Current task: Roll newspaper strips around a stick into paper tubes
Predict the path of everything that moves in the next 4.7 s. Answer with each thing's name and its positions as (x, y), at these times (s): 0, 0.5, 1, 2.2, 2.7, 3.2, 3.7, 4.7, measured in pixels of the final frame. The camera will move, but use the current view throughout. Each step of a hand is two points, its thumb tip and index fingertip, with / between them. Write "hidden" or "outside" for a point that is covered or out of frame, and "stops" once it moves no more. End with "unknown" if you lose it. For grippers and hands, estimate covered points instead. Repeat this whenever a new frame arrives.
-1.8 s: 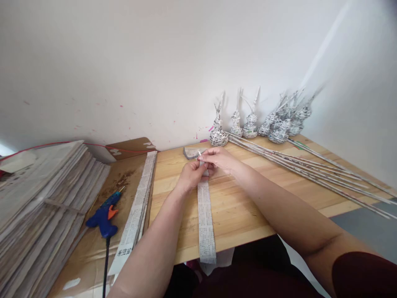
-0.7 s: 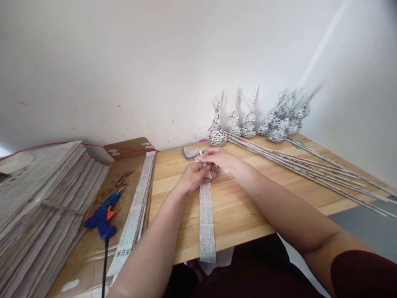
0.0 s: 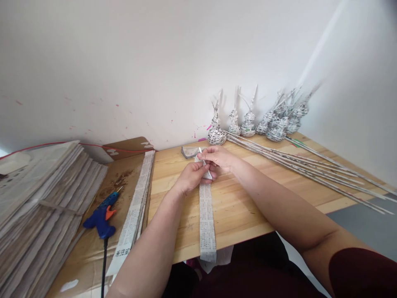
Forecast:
left hand: (214, 164)/(216, 169) (216, 168)/(215, 171) (215, 168)/(215, 170) (215, 167)/(216, 171) (215, 168)/(215, 173) (216, 168)/(215, 172) (216, 170)/(215, 173) (216, 172)/(215, 175)

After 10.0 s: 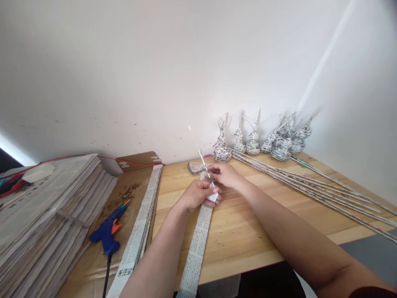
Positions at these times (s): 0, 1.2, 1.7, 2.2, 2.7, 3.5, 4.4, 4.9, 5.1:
left hand: (220, 190)/(220, 193) (202, 171)/(203, 171) (217, 185)/(218, 187) (222, 190)/(220, 192) stops
right hand: (206, 175)/(206, 173) (206, 204)/(212, 199) (207, 172)/(200, 178) (205, 172)/(204, 176) (206, 168)/(210, 174) (209, 172)/(205, 175) (208, 169)/(213, 172) (208, 168)/(210, 172) (209, 172)/(206, 175)

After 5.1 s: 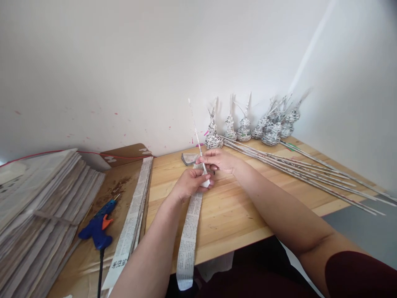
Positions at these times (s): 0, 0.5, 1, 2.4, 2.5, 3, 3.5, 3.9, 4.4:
newspaper strip with rolled tube end: (195, 202) (197, 201) (196, 201) (196, 201) (196, 201) (196, 201) (194, 200) (193, 200) (195, 192)
left hand: (213, 175)/(214, 178) (213, 175)/(214, 177) (215, 177)/(214, 176) (215, 177)/(214, 176) (215, 177)/(214, 176) (214, 177)/(214, 176) (214, 176)/(214, 176) (211, 172)/(208, 170) (199, 162)/(196, 161)
right hand: (200, 160)/(197, 163) (198, 159)/(197, 163) (198, 156)/(204, 159) (200, 154)/(202, 158) (200, 158)/(199, 161) (199, 157)/(197, 162) (199, 159)/(196, 164) (196, 159)/(200, 164) (195, 170)/(190, 161)

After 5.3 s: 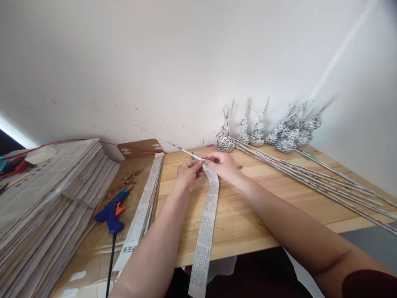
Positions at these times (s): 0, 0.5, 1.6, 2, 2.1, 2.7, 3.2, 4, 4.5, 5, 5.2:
newspaper strip with rolled tube end: (213, 190) (213, 190) (210, 192) (209, 193) (209, 193) (208, 193) (209, 193) (208, 195) (199, 195) stops
left hand: (206, 160)/(204, 161) (203, 160)/(202, 161) (199, 157)/(197, 161) (199, 155)/(197, 162) (200, 156)/(199, 162) (199, 155)/(199, 160) (203, 158)/(203, 163) (198, 156)/(197, 161) (203, 159)/(202, 162) (217, 172)/(217, 172) (218, 175)/(218, 172)
right hand: (204, 161)/(202, 159) (205, 163)/(199, 160) (203, 167)/(195, 165) (201, 166)/(198, 160) (201, 168)/(200, 162) (199, 163)/(202, 169) (199, 163)/(204, 168) (198, 170)/(203, 171) (204, 177)/(207, 179) (212, 165)/(208, 167) (211, 163)/(210, 167)

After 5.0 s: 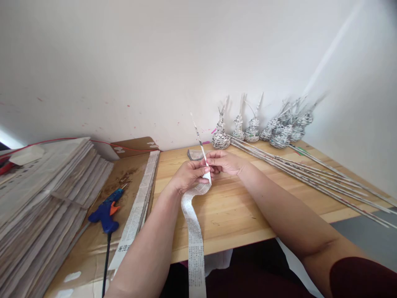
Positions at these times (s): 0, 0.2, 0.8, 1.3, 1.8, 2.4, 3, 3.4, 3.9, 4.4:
newspaper strip with rolled tube end: (195, 190) (195, 191) (198, 193) (199, 192) (200, 188) (207, 186) (206, 187) stops
left hand: (212, 169)/(213, 169) (213, 171)/(213, 168) (216, 171)/(216, 166) (213, 169)/(209, 165) (207, 161)/(203, 160) (199, 157)/(196, 158) (197, 156)/(194, 156) (194, 155)/(190, 155) (195, 155)/(190, 154) (196, 154)/(195, 156)
right hand: (206, 161)/(203, 164) (206, 160)/(205, 164) (203, 158)/(208, 162) (203, 163)/(202, 158) (202, 164)/(201, 159) (198, 159)/(199, 159) (201, 161)/(194, 163) (200, 163)/(195, 157) (196, 160)/(198, 162) (194, 162)/(198, 164)

